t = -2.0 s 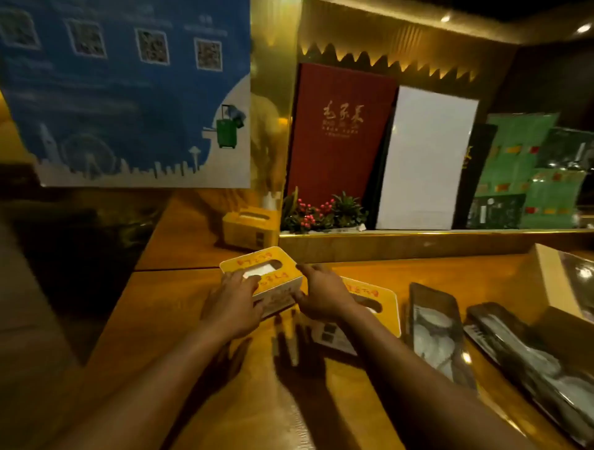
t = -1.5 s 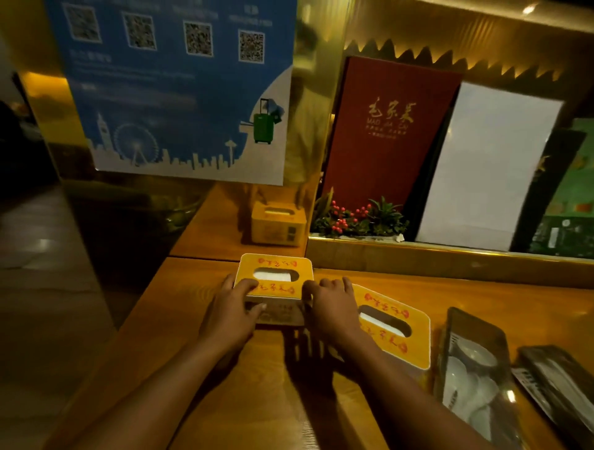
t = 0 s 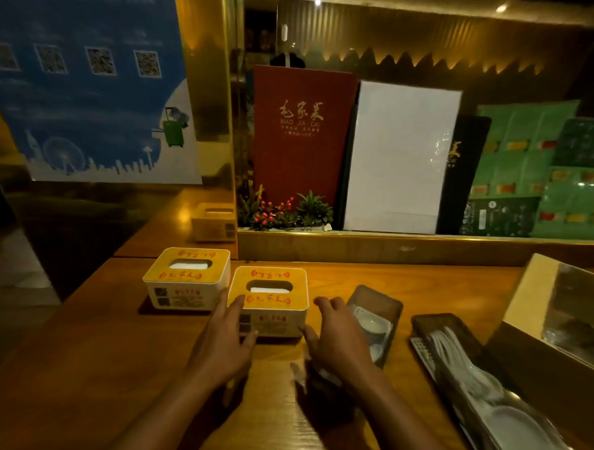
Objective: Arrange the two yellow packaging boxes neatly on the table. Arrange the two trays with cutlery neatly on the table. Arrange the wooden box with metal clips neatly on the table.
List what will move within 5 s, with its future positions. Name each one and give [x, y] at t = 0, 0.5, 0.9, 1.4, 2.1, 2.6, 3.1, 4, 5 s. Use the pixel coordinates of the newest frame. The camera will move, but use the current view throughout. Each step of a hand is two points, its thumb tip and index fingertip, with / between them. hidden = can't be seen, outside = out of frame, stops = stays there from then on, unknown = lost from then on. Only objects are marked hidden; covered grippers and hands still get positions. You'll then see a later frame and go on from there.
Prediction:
dark tray with white spoons: [371, 332] [350, 340] [339, 331] [339, 334] [339, 334] [339, 334] [339, 334] [339, 334] hidden
dark tray with white spoons: [478, 385] [478, 385] [478, 385] [463, 384] [398, 327] [407, 330] [419, 322] stops
wooden box with clear lid and metal tongs: [552, 329] [552, 329] [552, 329] [552, 329] [552, 329] [552, 329] [547, 336] [478, 292] [453, 290]
left hand: [257, 329]/[244, 290] [338, 387]/[330, 348] [340, 387]/[324, 342] outside/[460, 385] [427, 372]/[411, 341] [447, 356]/[430, 324] outside [508, 307]/[474, 272] outside
right hand: [300, 324]/[315, 296] [350, 390]/[361, 348] [363, 383]/[364, 336] outside/[526, 406] [435, 384]/[435, 340] [491, 360]/[478, 315] outside [588, 308]/[584, 282] outside

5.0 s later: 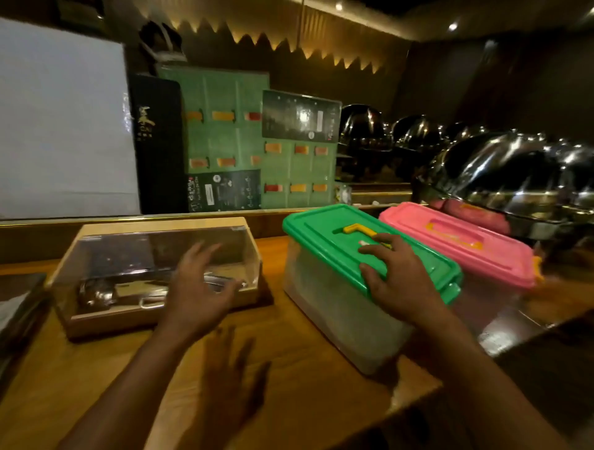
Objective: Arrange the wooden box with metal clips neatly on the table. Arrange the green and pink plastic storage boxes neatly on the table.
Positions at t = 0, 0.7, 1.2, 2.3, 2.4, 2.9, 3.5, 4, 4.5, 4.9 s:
green-lidded plastic storage box: [364, 274] [427, 272] [361, 247] [314, 244] stops
pink-lidded plastic storage box: [464, 255] [464, 255] [464, 255] [464, 257] [463, 257] [449, 247] [418, 232] [399, 220] stops
left hand: [240, 282]/[220, 243] [454, 288]/[371, 260] [352, 248]/[313, 232] [519, 263]/[448, 244] [513, 259]/[446, 242] [481, 249]/[438, 230] [446, 231]/[396, 218] [423, 217]/[377, 207] [419, 213]/[374, 204] [423, 221]/[402, 215]
right hand: [362, 267]/[360, 253] [446, 296]/[431, 263] [381, 266]/[384, 242] [547, 277]/[516, 250] [546, 278]/[520, 249] [509, 269]/[490, 246] [461, 246]/[452, 227] [443, 230]/[430, 213] [436, 227]/[426, 210] [425, 228]/[425, 211]

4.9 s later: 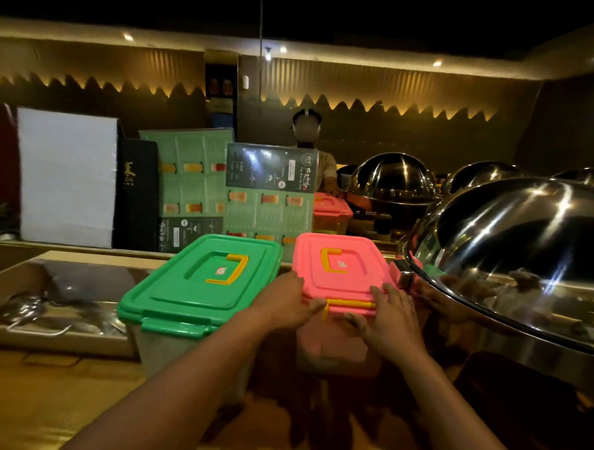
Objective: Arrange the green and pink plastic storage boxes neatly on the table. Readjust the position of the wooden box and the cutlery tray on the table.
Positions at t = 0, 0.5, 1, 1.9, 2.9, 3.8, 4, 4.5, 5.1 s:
wooden box with clear lid and metal tongs: [67, 304] [67, 304] [67, 304] [67, 304] [62, 300] [131, 292] [136, 288] [143, 290] [152, 290]
green-lidded plastic storage box: [202, 297] [216, 304] [239, 297] [248, 285] [262, 286] stops
left hand: [326, 299]/[313, 286] [150, 319]/[163, 264] [186, 315]/[188, 267] [200, 302]/[193, 256] outside/[3, 269] [71, 295]/[73, 265] [74, 291]/[74, 262] [75, 291]/[77, 261] outside
right hand: [347, 311]/[375, 286] [173, 320]/[227, 291] [211, 310]/[266, 291] [226, 296]/[272, 281] [111, 315]/[128, 291] [169, 311]/[188, 303] [175, 314]/[188, 301] [176, 311]/[189, 295] outside

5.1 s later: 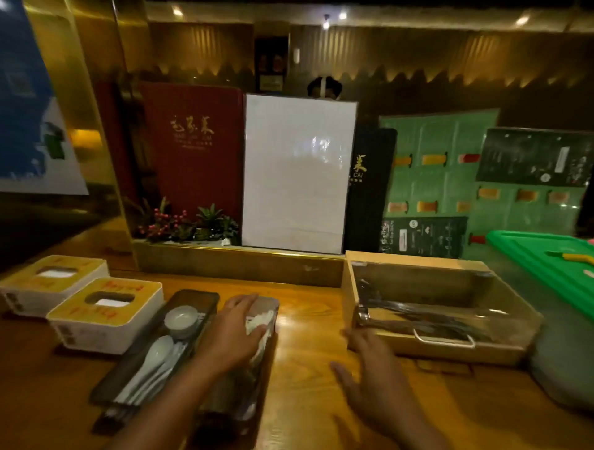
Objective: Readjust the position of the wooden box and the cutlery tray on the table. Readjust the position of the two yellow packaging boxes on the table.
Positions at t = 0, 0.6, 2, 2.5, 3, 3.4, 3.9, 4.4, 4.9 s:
yellow-topped tissue box: [107, 313] [107, 313] [107, 313] [107, 313] [107, 313] [107, 313] [107, 313] [107, 313] [142, 313]
dark tray with white spoons: [160, 353] [160, 353] [160, 353] [194, 347] [248, 327] [276, 315] [279, 313] [285, 316] [285, 316]
dark tray with white spoons: [249, 353] [276, 352] [324, 313] stops
left hand: [266, 324]/[256, 290] [258, 358]/[252, 315] [249, 316]/[253, 296] [169, 339]/[174, 307] [239, 343]/[231, 295] [264, 324]/[260, 292] [269, 317]/[267, 284] [193, 298]/[196, 273] [105, 302]/[108, 283]
right hand: [328, 362]/[339, 321] [262, 415]/[285, 374] [211, 355]/[242, 322] [166, 399]/[188, 344] [233, 368]/[256, 333] [253, 369]/[277, 360] [259, 358]/[282, 342] [172, 317]/[199, 290] [118, 321]/[152, 294]

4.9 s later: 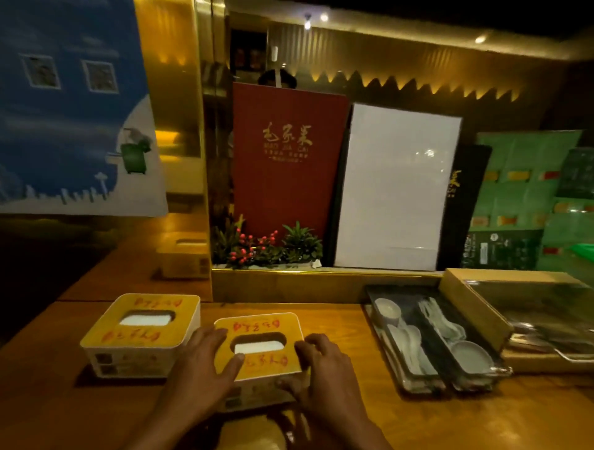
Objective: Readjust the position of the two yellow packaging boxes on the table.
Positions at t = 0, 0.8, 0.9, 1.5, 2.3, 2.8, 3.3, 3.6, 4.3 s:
yellow-topped tissue box: [144, 332] [144, 332] [144, 332] [144, 332] [159, 333] [256, 313] [269, 308] stops
yellow-topped tissue box: [260, 358] [336, 311] [337, 310] [339, 308] [345, 307] stops
left hand: [242, 355]/[227, 328] [326, 309]/[308, 288] [327, 306]/[309, 286] [326, 301]/[305, 282] [135, 345]/[131, 302] [237, 327]/[234, 287] [254, 324]/[252, 283] stops
right hand: [279, 379]/[295, 338] [362, 317]/[373, 300] [361, 318]/[373, 299] [361, 317]/[373, 297] [165, 348]/[187, 313] [269, 329]/[281, 307] [284, 321]/[297, 301] [286, 316]/[299, 296] [288, 315]/[299, 298]

